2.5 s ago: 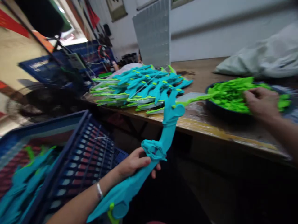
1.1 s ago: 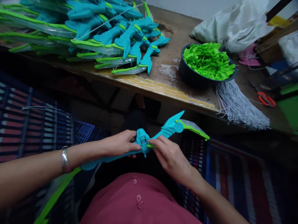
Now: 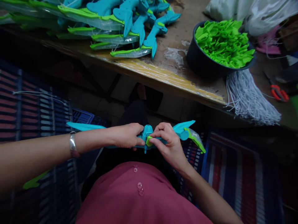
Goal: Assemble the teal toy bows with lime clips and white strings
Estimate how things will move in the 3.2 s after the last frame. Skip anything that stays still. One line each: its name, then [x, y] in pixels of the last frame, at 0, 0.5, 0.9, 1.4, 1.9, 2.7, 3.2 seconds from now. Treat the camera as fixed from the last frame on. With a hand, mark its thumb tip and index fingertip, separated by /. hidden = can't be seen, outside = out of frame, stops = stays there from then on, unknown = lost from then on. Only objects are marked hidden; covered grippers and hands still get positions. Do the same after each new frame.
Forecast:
teal toy bow with lime tips: [147, 136] [147, 137] [144, 143] [141, 142] [140, 142] [140, 144] [129, 142]
lime clip: [149, 141] [147, 142] [144, 147] [140, 147] hidden hidden [127, 144]
left hand: [145, 144]/[143, 143] [146, 147]/[141, 138] [143, 151]/[139, 145] [142, 153]/[138, 145] [141, 151]/[139, 145] [139, 155]/[140, 148] [120, 144]/[129, 128]
right hand: [150, 137]/[149, 138] [147, 141]/[150, 131] [142, 147]/[143, 141] [139, 144]/[141, 139] [140, 145]/[142, 140] [136, 151]/[142, 143] [223, 105]/[227, 108]

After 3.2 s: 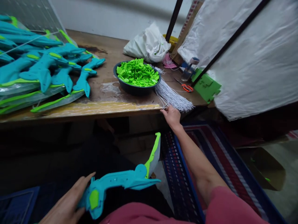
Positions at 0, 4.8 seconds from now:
lime clip: [94, 199] [101, 204]
left hand: [82, 207]/[92, 177] outside

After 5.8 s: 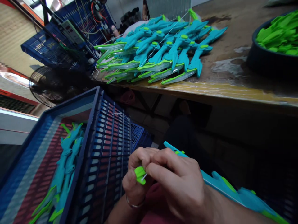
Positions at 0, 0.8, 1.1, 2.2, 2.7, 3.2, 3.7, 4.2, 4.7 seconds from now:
teal toy bow with lime tips: [223, 190] [216, 172] [223, 175] [264, 174] [261, 171] [258, 169] [242, 164] [254, 162] [241, 168]
white string: [144, 177] [223, 162] [236, 159] [204, 154] [244, 142] [254, 141] [236, 135] [252, 141] [245, 145]
left hand: [132, 170]/[145, 171] [145, 159]/[163, 148] [157, 160]/[165, 139] [170, 153]/[178, 153] unknown
right hand: [148, 172]/[146, 175] [166, 159]/[157, 146] [172, 154]/[164, 146] [209, 123]/[205, 143] [177, 153]/[168, 158] [174, 141]/[183, 150] [175, 142]/[176, 148] [184, 146]/[181, 154] [183, 148]/[177, 151]

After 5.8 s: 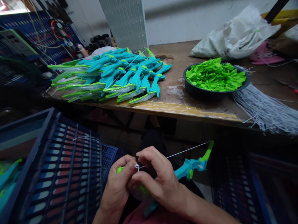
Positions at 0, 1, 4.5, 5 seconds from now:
teal toy bow with lime tips: [179, 175] [190, 172] hidden hidden
white string: [175, 155] [182, 153] hidden hidden
right hand: [136, 168]/[136, 165] [158, 165]/[158, 171] [211, 79]/[216, 77] unknown

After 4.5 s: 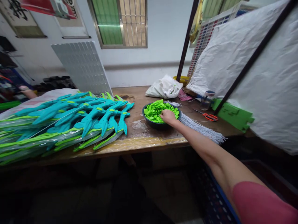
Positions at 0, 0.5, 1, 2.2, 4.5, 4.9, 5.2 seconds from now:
teal toy bow with lime tips: hidden hidden hidden [122, 209] [106, 179] [115, 211] outside
lime clip: hidden hidden [139, 143] [132, 208] [139, 133] [132, 209] outside

